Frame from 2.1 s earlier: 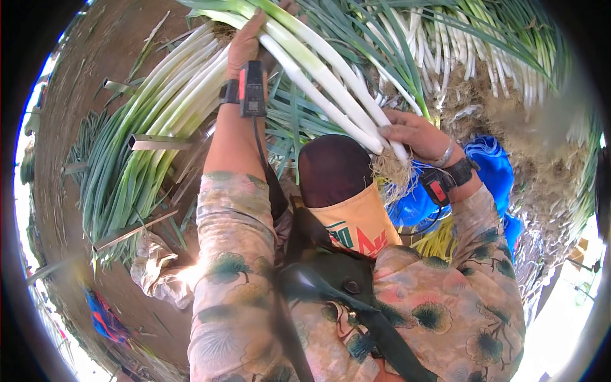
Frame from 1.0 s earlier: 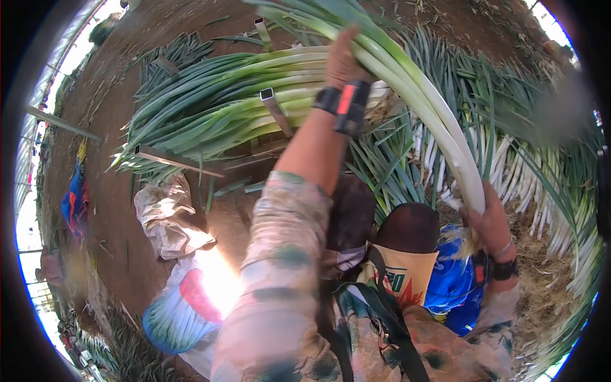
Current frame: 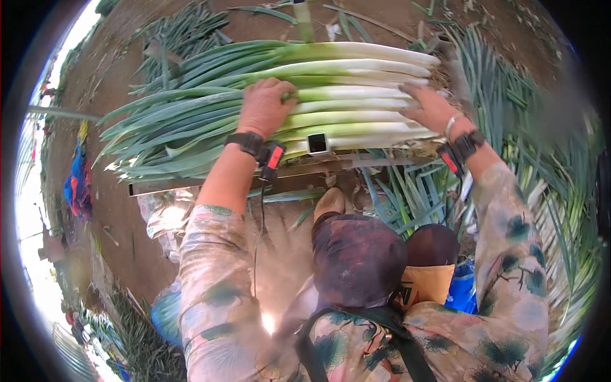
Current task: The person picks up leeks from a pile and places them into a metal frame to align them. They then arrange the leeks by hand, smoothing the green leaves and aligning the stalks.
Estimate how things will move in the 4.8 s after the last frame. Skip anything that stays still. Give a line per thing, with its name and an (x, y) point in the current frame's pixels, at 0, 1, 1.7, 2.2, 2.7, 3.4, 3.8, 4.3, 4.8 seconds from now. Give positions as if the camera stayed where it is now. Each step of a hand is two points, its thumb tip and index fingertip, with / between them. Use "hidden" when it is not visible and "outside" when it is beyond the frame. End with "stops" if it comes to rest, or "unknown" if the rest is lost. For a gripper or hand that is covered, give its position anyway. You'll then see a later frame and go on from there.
bunch of leeks: (282, 97) (295, 103) (295, 103) hidden hidden hidden hidden hidden hidden
leek: (501, 235) (501, 235) (487, 197) (361, 54) (323, 72) (327, 87) (327, 87) (327, 87) hidden
leek: hidden hidden hidden hidden hidden hidden (497, 176) (485, 168) (394, 31)
left hand: (295, 101)/(294, 93) (290, 92)/(279, 94) (289, 94)/(281, 93) (292, 97)/(286, 96) (292, 96)/(288, 89) (290, 96)/(296, 80) (294, 92)/(293, 86) (306, 88)/(302, 84) (310, 86)/(307, 82)
right hand: (407, 109)/(403, 86) (488, 209)/(487, 205) (489, 254)/(495, 251) (341, 61)/(341, 52) (353, 87)/(350, 74) (488, 145)/(486, 134) (482, 212)/(483, 211) (475, 206)/(477, 206) (445, 90)/(445, 71)

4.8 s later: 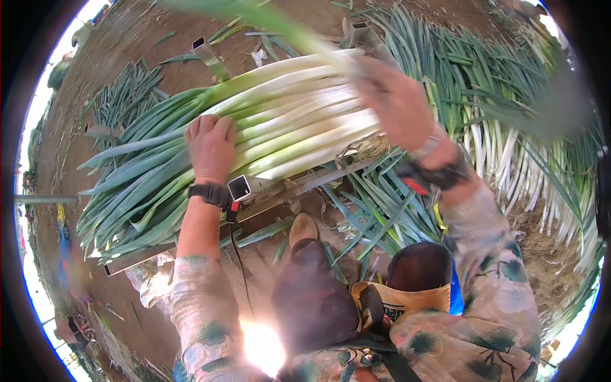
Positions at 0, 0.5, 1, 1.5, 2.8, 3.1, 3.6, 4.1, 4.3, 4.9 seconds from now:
leek: (296, 38) (248, 107) (231, 106) (231, 106) (231, 106) hidden hidden hidden hidden hidden
thick leek: hidden hidden hidden hidden (491, 197) (484, 199) (427, 212) (381, 253) (397, 262) (431, 237)
leek leaf: hidden hidden hidden hidden hidden hidden hidden (229, 207) (255, 261) (223, 282)
left hand: (233, 126)/(229, 123) (230, 128)/(229, 121) (230, 123)/(230, 109) (233, 122)/(233, 110) (223, 118)/(224, 108) (334, 159)/(349, 142) (451, 291)/(462, 288) (343, 301)/(340, 294) (124, 251)/(123, 233) (415, 345)/(433, 343)
right hand: (356, 80)/(352, 59) (302, 92)/(302, 92) (324, 91)/(321, 82) (481, 158)/(484, 157) (484, 260)/(471, 260) (479, 294)/(467, 287) (464, 322)/(455, 313) (450, 349)/(445, 337) (456, 345)/(451, 335) (499, 303)/(511, 297)

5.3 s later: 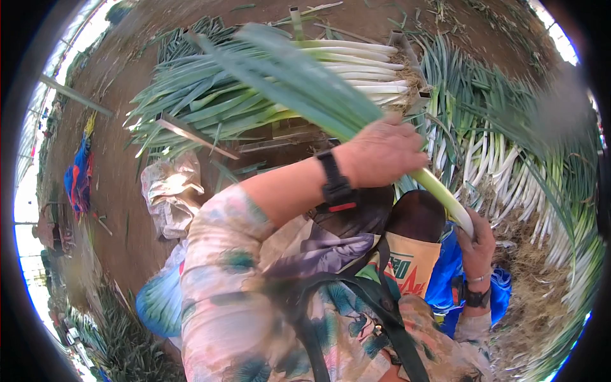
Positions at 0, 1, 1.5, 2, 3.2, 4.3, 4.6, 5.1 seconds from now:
thick leek: (396, 153) (291, 78) (292, 63) (301, 63) (301, 63) hidden hidden hidden
slender leek: hidden hidden hidden hidden (489, 189) (267, 27) (292, 54) (287, 50)
left hand: (410, 165)/(414, 163) (289, 79)/(291, 66) (299, 55)/(296, 51) (296, 55)/(293, 52) (287, 51)/(280, 55) (297, 52)/(294, 50) (296, 52)/(293, 41) (295, 53)/(292, 49)
right hand: (463, 232)/(470, 212) (380, 77)/(380, 70) (377, 62)/(378, 61) (375, 60)/(374, 62) (431, 225)/(429, 222) (315, 29)/(315, 23) (323, 46)/(322, 43) (365, 33)/(363, 29)

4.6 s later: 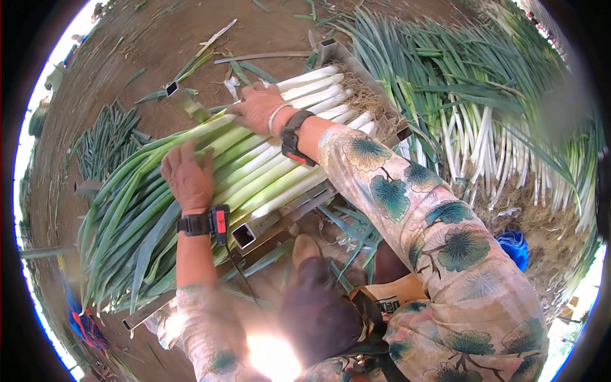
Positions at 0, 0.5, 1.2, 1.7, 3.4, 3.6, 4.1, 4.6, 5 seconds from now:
leek: hidden hidden (477, 117) (470, 155) (228, 213) (221, 226) (227, 220) (236, 218) (251, 198)
left hand: (208, 153)/(195, 139) (207, 150)/(201, 142) (200, 150)/(193, 140) (199, 150)/(192, 140) (183, 244)/(186, 234) (198, 255)/(209, 256) (233, 234)/(227, 230) (231, 230)/(224, 227) (209, 219)/(199, 207)
right hand: (238, 120)/(233, 114) (292, 87)/(283, 76) (460, 146)/(462, 153) (464, 173)/(463, 174) (345, 163)/(346, 153) (346, 163)/(340, 149) (349, 162)/(339, 147) (353, 190)/(354, 186) (450, 273)/(452, 273)

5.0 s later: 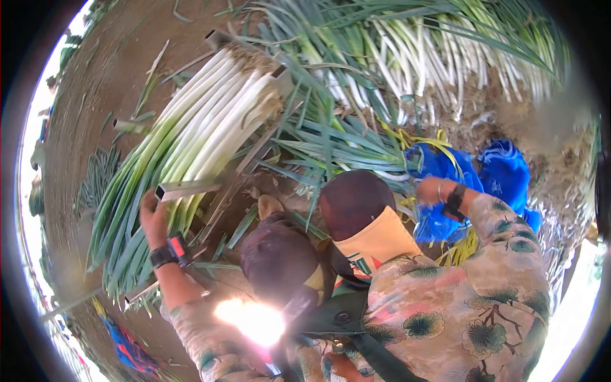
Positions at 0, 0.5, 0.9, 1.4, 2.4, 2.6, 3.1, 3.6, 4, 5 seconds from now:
leek: hidden (393, 76) (372, 46) (392, 100) (170, 192) (122, 206) (189, 183) (197, 177) stops
left hand: (160, 198)/(154, 192) (386, 163)/(382, 145) (367, 149)/(366, 137) (379, 146)/(377, 137) (160, 200)/(160, 193) (117, 220)/(109, 211) (173, 178)/(168, 175) (173, 180)/(167, 178) stops
right hand: (419, 197)/(423, 197) (404, 113)/(405, 115) (392, 91)/(396, 90) (400, 167)/(400, 167) (349, 184)/(334, 164) (215, 130)/(203, 119) (245, 109)/(245, 107) (275, 115)/(277, 114) (356, 155)/(360, 153) (400, 98)/(402, 101)

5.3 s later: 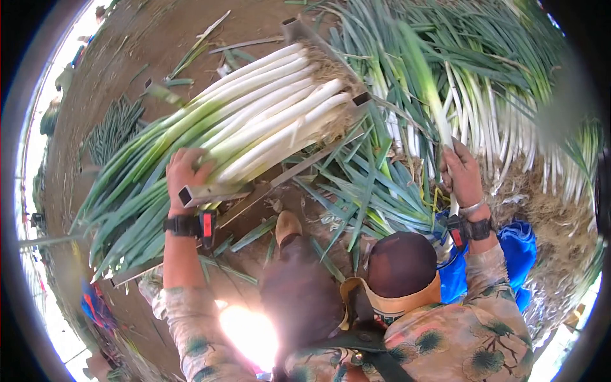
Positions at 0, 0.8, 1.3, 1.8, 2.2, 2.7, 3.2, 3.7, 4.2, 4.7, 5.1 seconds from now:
leek: (434, 105) (193, 155) (218, 141) (218, 141) (218, 141) (218, 141) hidden hidden hidden hidden hidden
thick leek: hidden hidden hidden (471, 104) (471, 104) (446, 109) (260, 36) (179, 147) (184, 148) (182, 151) (161, 104)
left hand: (211, 165)/(204, 157) (209, 167)/(203, 157) (208, 161)/(204, 153) (204, 157)/(200, 152) (204, 156)/(201, 151) (207, 154)/(204, 154) (207, 154)/(202, 154) (207, 158)/(203, 154) (206, 162)/(202, 161) (183, 161)/(177, 148) (156, 115)/(148, 105)
right hand: (446, 150)/(443, 138) (228, 142)/(224, 133) (258, 128)/(258, 120) (475, 143)/(479, 140) (467, 152)/(474, 156) (439, 140)/(436, 143) (311, 111)/(312, 98) (231, 124)/(227, 113) (248, 123)/(240, 110) (248, 122)/(237, 108) (232, 67)/(225, 56)

